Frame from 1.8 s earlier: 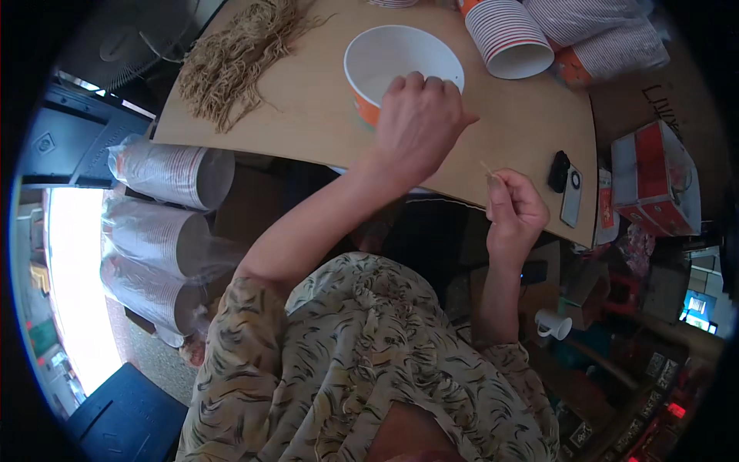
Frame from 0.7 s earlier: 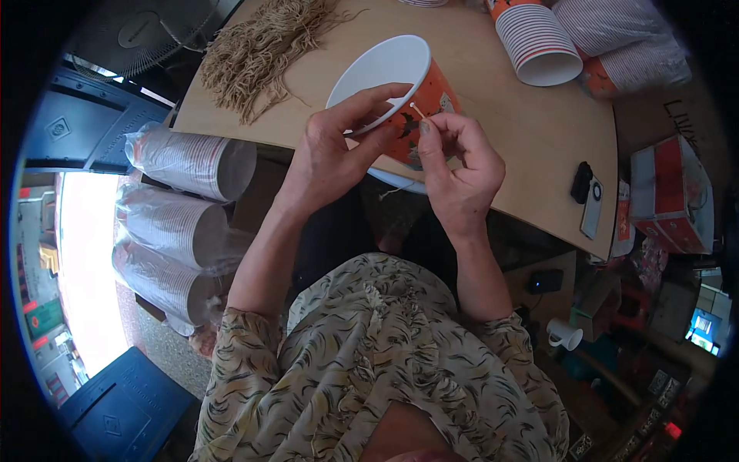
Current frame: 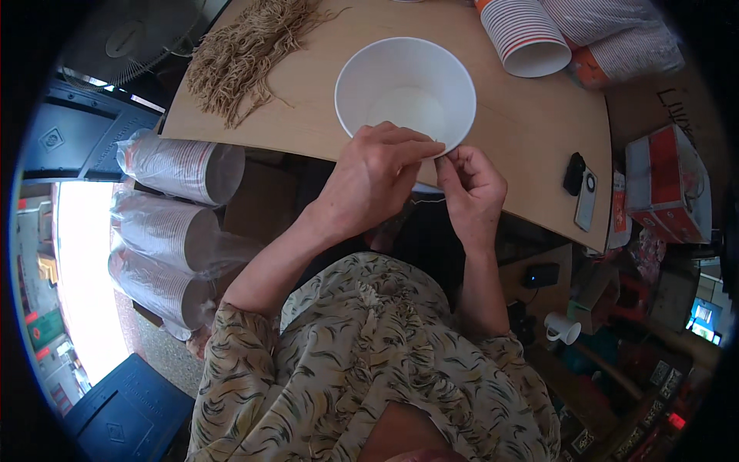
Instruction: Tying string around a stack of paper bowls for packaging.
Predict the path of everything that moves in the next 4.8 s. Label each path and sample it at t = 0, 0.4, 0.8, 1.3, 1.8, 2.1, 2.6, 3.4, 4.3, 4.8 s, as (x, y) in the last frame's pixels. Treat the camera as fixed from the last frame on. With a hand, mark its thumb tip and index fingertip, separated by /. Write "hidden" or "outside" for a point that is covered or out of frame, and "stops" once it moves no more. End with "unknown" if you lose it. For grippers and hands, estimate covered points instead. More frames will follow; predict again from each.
orange and white paper bowl: (405, 98) (423, 96) (405, 98) (375, 93) (369, 91) (369, 92) (376, 97) (396, 92) (388, 82) (389, 77)
piece of tan string: (439, 162) (446, 164) (426, 138) (351, 124) (334, 118) (338, 121) (353, 132) (415, 120) (480, 135) (490, 124)
left hand: (411, 162)/(438, 145) (430, 158)/(456, 141) (375, 62)/(377, 36) (352, 64)/(355, 49) (355, 61)/(359, 51) (360, 56)/(362, 47) (366, 53)/(373, 42) (366, 61)/(366, 53) (338, 51)/(347, 34) (512, 110)/(494, 128)
right hand: (442, 157)/(445, 153) (444, 149)/(443, 140) (423, 144)/(428, 144) (356, 141)/(365, 137) (341, 135)/(351, 141) (344, 138)/(352, 135) (355, 149)/(362, 144) (406, 137)/(416, 141) (508, 138)/(492, 132) (512, 129)/(503, 118)

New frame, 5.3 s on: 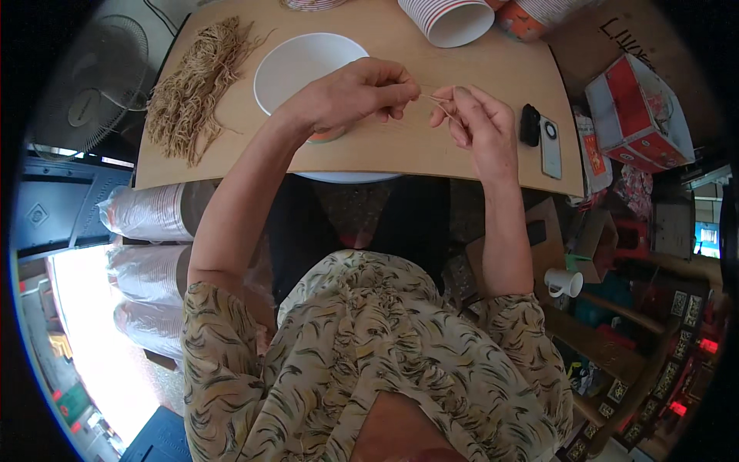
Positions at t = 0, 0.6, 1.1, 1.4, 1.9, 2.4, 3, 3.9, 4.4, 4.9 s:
piece of tan string: (441, 106) (424, 99) (415, 102) (409, 102) (406, 101) (400, 92) (388, 98) (397, 96) stops
left hand: (419, 92)/(412, 104) (404, 106)/(411, 104) (396, 109)/(405, 104) (394, 107)/(403, 95) (392, 106)/(396, 89) (382, 98)/(380, 94) (378, 92)/(383, 88) (386, 104)/(385, 94) (389, 105)/(388, 94) (385, 99)/(388, 93)
right hand: (455, 92)/(436, 95) (440, 98)/(431, 98) (429, 94)/(422, 97) (423, 91)/(417, 94) (413, 95)/(406, 97) (420, 81)/(410, 79) (392, 107)/(397, 94) (404, 96)/(401, 96) (404, 95)/(403, 99) (411, 91)/(403, 94)

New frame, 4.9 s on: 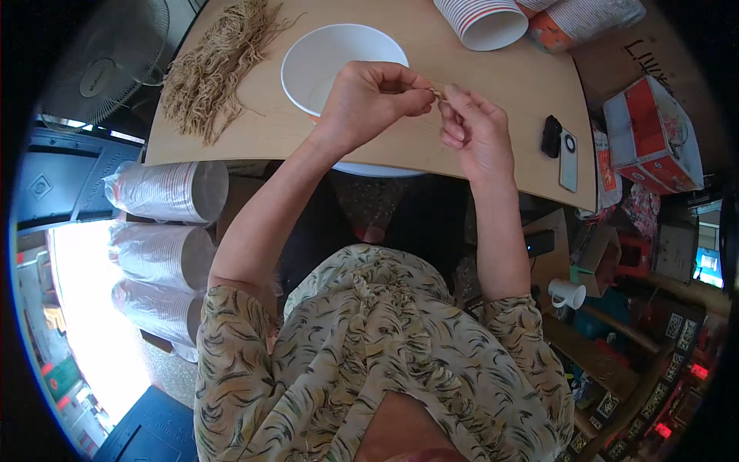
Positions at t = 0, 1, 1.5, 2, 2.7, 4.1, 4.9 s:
piece of tan string: (438, 94) (435, 105) (435, 101) (438, 103) (437, 100) (501, 137) (455, 103)
left hand: (427, 96)/(428, 90) (426, 108)/(426, 99) (424, 104)/(423, 96) (424, 106)/(425, 99) (421, 104)/(426, 86) (404, 118)/(406, 109) (392, 127)/(393, 97)
right hand: (452, 91)/(443, 93) (438, 103)/(434, 103) (446, 97)/(437, 97) (451, 95)/(441, 97) (451, 94)/(445, 98) (584, 181)/(574, 176) (492, 128)/(466, 126)

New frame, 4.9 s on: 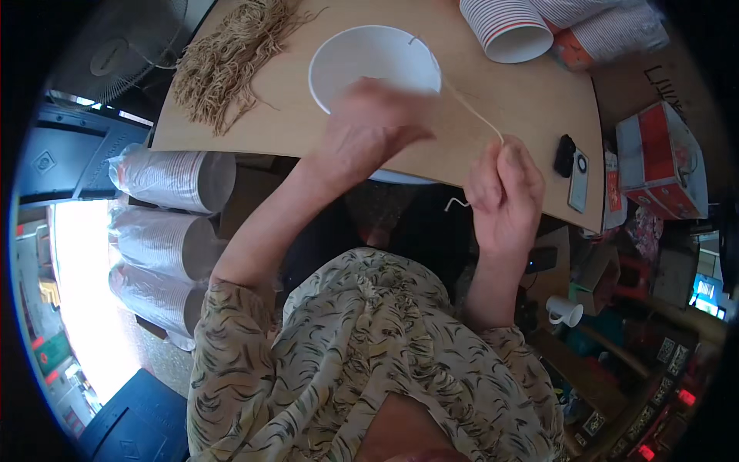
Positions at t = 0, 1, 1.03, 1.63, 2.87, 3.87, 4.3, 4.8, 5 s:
piece of tan string: (483, 119) (452, 92) (450, 92) (435, 110) (424, 127) (435, 111) stops
left hand: (414, 134)/(418, 104) (404, 176)/(405, 174) (402, 179)/(402, 175) (398, 182)/(395, 173) (385, 117)/(384, 108) (396, 122)/(395, 111) (392, 123)/(401, 106) (398, 123)/(408, 103) (400, 125)/(411, 107)
right hand: (517, 149)/(492, 144) (471, 119)/(462, 110) (465, 120)/(458, 111) (417, 182)/(420, 176) (413, 145)/(422, 151) (403, 132)/(412, 135) (402, 133)/(406, 132) (406, 133)/(411, 135) (408, 134)/(411, 135)

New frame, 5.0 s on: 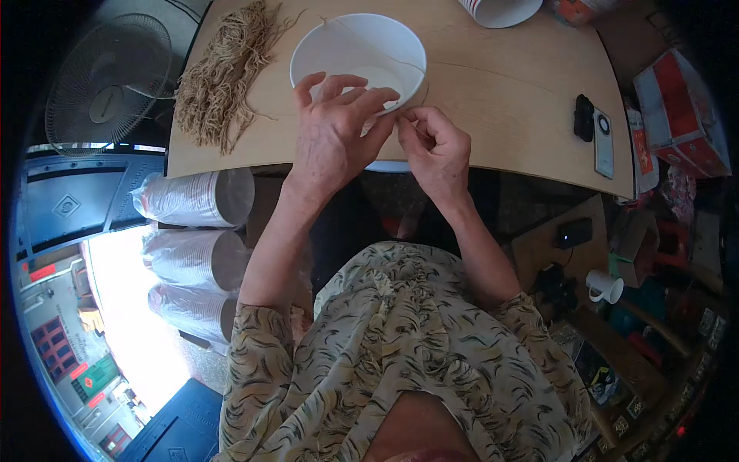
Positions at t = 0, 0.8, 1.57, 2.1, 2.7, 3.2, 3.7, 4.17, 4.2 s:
orange and white paper bowl: (358, 67) (361, 70) (353, 70) (366, 63) (374, 80) (371, 82) (382, 82) stops
piece of tan string: (425, 90) (415, 70) (410, 95) (396, 87) (376, 58) (373, 54) (383, 65) (399, 47) (401, 43)
left hand: (387, 116)/(394, 95) (385, 104)/(398, 98) (388, 88)/(396, 83) (385, 112)/(382, 97) (368, 80)/(386, 97) (354, 66)/(378, 98) (371, 76)/(391, 105) (362, 57)/(396, 79) (363, 58)/(397, 80)
right hand: (401, 123)/(405, 123) (407, 117)/(409, 112) (413, 102)/(415, 86) (400, 85)/(397, 78) (386, 28)/(384, 25) (393, 68)/(361, 43) (396, 68)/(386, 54) (412, 51)/(414, 48) (416, 49)/(417, 46)

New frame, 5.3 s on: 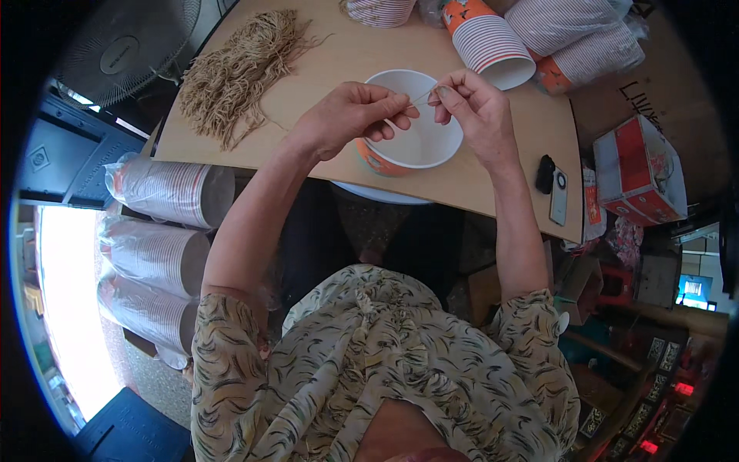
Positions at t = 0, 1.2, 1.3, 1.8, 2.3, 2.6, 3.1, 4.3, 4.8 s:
piece of tan string: (421, 98) (414, 106) (416, 106) (418, 109) (418, 118) (419, 121) (424, 135) (417, 128) (421, 128)
left hand: (404, 100)/(410, 115) (403, 112)/(406, 100) (402, 111)/(403, 102) (401, 109)/(406, 103) (408, 118)/(411, 114) (410, 119)/(411, 114) (414, 127)/(414, 122) stops
right hand: (443, 89)/(437, 91) (422, 101)/(417, 106) (425, 98)/(419, 101) (434, 121)/(433, 107) (421, 127)/(424, 120) (422, 126)/(421, 123) (429, 120)/(423, 122) (425, 124)/(418, 116) (427, 126)/(422, 126)

